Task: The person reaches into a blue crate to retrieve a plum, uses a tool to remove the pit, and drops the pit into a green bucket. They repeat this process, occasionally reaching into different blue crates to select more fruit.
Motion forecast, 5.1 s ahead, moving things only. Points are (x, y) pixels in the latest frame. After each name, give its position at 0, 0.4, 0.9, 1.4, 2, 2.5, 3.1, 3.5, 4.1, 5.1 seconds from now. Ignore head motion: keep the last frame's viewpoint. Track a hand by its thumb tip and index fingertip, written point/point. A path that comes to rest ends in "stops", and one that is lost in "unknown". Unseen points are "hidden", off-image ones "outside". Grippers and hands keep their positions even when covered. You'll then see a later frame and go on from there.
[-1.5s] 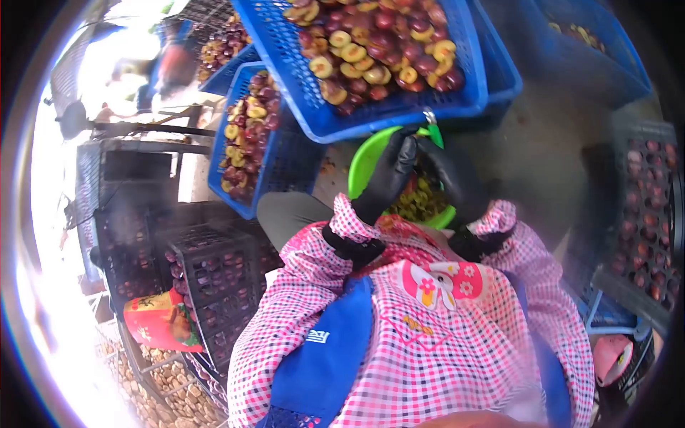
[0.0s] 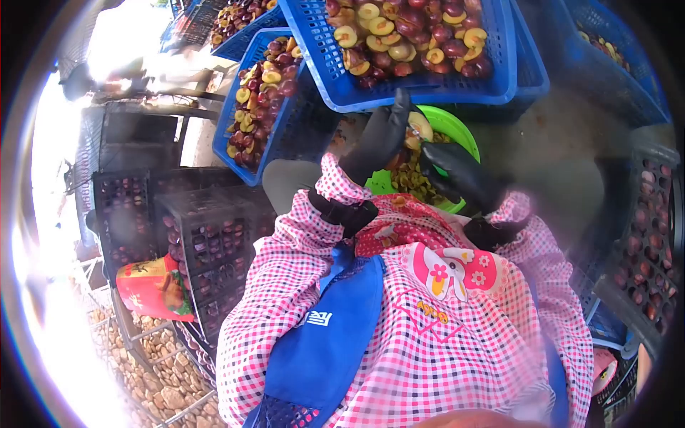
left hand: (404, 91)/(418, 123) (395, 96)/(424, 116) (245, 109)/(234, 101) (304, 74)/(304, 59) (279, 95)/(274, 75) (275, 106)/(271, 94) (248, 121)/(241, 119) (301, 80)/(294, 64) (291, 72)/(296, 66) (393, 22)/(393, 9)
right hand: (428, 145)/(427, 172) (434, 146)/(442, 179) (428, 179)/(437, 165) (427, 172)/(427, 164) (429, 173)/(430, 164) (417, 168)/(418, 162) (419, 165)/(419, 158) (430, 163)/(429, 156) (437, 183)/(435, 173) (446, 171)/(450, 164)

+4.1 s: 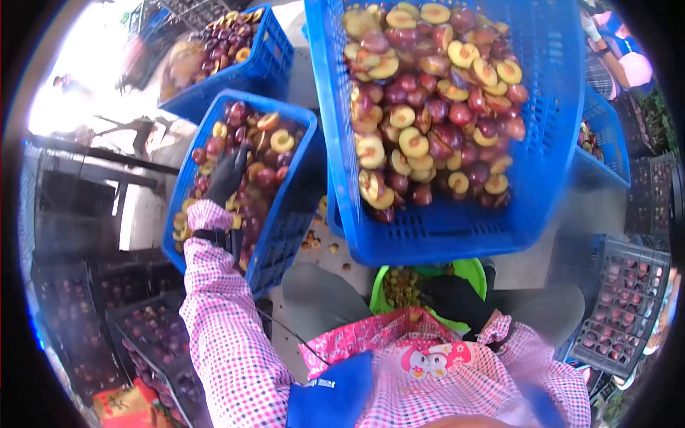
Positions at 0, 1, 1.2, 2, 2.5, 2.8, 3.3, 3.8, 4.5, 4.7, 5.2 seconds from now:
green-handled pitting tool: hidden hidden hidden (439, 254) (436, 265) (433, 268) (454, 301) (440, 274) (443, 263) stops
plum half: hidden hidden hidden (417, 248) (434, 261) (443, 270) (406, 248) hidden hidden hidden hidden
plum half: hidden hidden hidden hidden hidden hidden hidden hidden (439, 257) (440, 260) (461, 268)
left hand: (246, 154)/(250, 145) (413, 148)/(413, 127) (407, 135)/(403, 113) (417, 242)/(415, 225) (430, 248)/(439, 240) (438, 255)/(446, 249) (379, 240)/(397, 227) (382, 194)/(374, 180) (438, 243)/(446, 242) (438, 246)/(445, 245) (467, 266)/(463, 252)
right hand: (426, 301)/(422, 290) (410, 263)/(412, 254) (405, 266)/(405, 256) (441, 270)/(444, 261) (434, 279)/(437, 273) (434, 279)/(432, 274) (459, 299)/(449, 317) (446, 290)/(433, 289) (443, 276)/(439, 267) (443, 278)/(437, 270) (446, 276)/(432, 275)

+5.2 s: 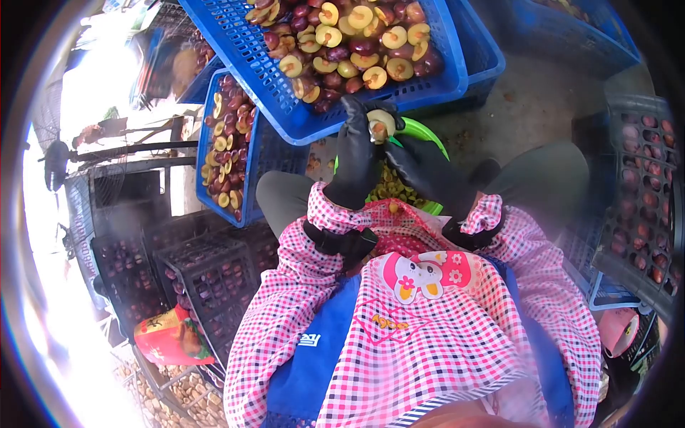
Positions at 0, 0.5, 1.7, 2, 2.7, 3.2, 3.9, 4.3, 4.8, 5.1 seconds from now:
green-handled pitting tool: (393, 140) (390, 169) (399, 131) (394, 142) (372, 168) (432, 104) (416, 120) (412, 127) (386, 159) (398, 140)
plum half: (380, 124) (385, 118) (375, 151) (372, 161) hidden hidden hidden hidden hidden hidden
plum half: hidden hidden hidden hidden hidden hidden (402, 105) (406, 115) (373, 66) (372, 91)
left hand: (361, 110)/(395, 114) (354, 90)/(400, 117) (351, 91)/(389, 107) (359, 98)/(393, 122) (242, 101)/(233, 97) (397, 74)/(388, 63) (377, 81)/(406, 98) (385, 84)/(409, 111) (344, 45)/(384, 47) (362, 20)/(354, 2)
right hand: (388, 147)/(390, 156) (391, 163)/(396, 194) (395, 143)/(401, 135) (394, 147)/(394, 152) (380, 177)/(388, 189) (426, 117)/(419, 118) (414, 129)/(413, 120) (412, 132)/(412, 146) (414, 158)/(401, 178) (399, 155)/(388, 159)

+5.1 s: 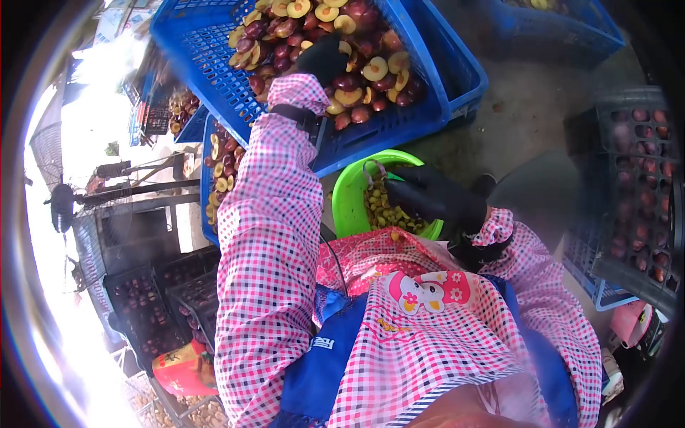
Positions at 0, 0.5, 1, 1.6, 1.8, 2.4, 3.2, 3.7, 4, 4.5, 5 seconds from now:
green-handled pitting tool: (387, 174) (389, 152) (390, 166) (380, 203) (382, 180) (396, 141) (404, 176) (392, 202) (386, 176) (403, 148) (395, 158)
plum half: (359, 130) (361, 167) (372, 189) hidden hidden hidden hidden hidden hidden hidden hidden
plum half: hidden (365, 136) (380, 155) hidden hidden hidden hidden hidden hidden hidden hidden
plum half: hidden hidden hidden hidden hidden (360, 129) (388, 150) (375, 128) hidden hidden hidden
left hand: (344, 54)/(335, 36) (352, 121)/(370, 120) (359, 128)/(385, 145) (235, 150)/(223, 146) (344, 93)/(332, 75) (362, 116)/(369, 118) (359, 127)/(394, 139) (353, 105)/(392, 127) (368, 93)/(370, 82) (363, 122)/(380, 130) (355, 125)/(387, 138)
right hand: (389, 189)/(380, 192) (391, 163)/(391, 162) (388, 173)/(392, 175) (382, 204)/(391, 227) (392, 187)/(394, 210) (398, 151)/(397, 164) (401, 164)/(412, 201) (392, 196)/(397, 227) (391, 184)/(390, 204) (399, 156)/(398, 155) (390, 168)/(395, 168)

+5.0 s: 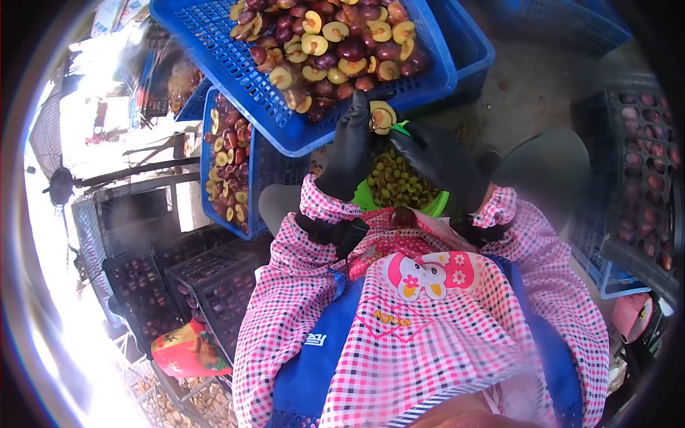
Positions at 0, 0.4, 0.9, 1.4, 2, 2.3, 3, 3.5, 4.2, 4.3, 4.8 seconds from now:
green-handled pitting tool: (398, 128) (398, 134) (373, 166) (404, 104) (398, 120) (395, 132) (378, 136) (364, 191) (454, 78) (463, 77) (470, 76)
plum half: hidden hidden hidden (353, 56) (386, 106) (388, 118) (267, 148) hidden hidden hidden hidden
left hand: (355, 93)/(389, 108) (362, 90)/(401, 116) (349, 51)/(344, 43) (337, 63)/(351, 66) (358, 87)/(391, 92) (364, 91)/(392, 98) (236, 137)/(272, 129) (341, 163)/(361, 176) (426, 175)/(426, 163) (420, 171)/(422, 162) (383, 75)/(377, 61)
right hand: (393, 139)/(398, 139) (396, 138)/(403, 158) (385, 178)/(394, 198) (400, 120)/(392, 137) (395, 130)/(399, 134) (395, 143)/(401, 151) (362, 158)/(361, 136) (367, 206)/(368, 183) (433, 83)/(426, 86) (441, 78)/(436, 83) (448, 79)/(442, 87)

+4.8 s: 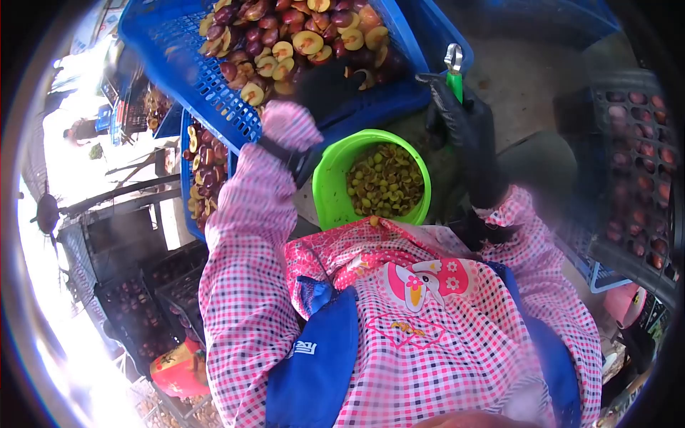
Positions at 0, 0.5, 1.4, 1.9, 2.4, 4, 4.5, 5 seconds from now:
green-handled pitting tool: (454, 81) (390, 114) (368, 151) (358, 172) (376, 129) (354, 180) (371, 140) (370, 133)
plum halves: hidden (360, 111) (362, 141) (194, 148) hidden hidden hidden hidden
left hand: (362, 82)/(355, 67) (347, 87)/(367, 96) (334, 108)/(370, 129) (178, 148)/(201, 134) (321, 43)/(302, 29) (198, 137)/(204, 136) (335, 50)/(324, 40) (341, 98)/(355, 99)
right hand: (431, 86)/(425, 93) (392, 126)/(397, 117) (375, 157)/(379, 164) (373, 192)/(372, 190) (379, 154)/(368, 160) (364, 192)/(361, 198) (368, 160)/(360, 156) (368, 147)/(377, 143)

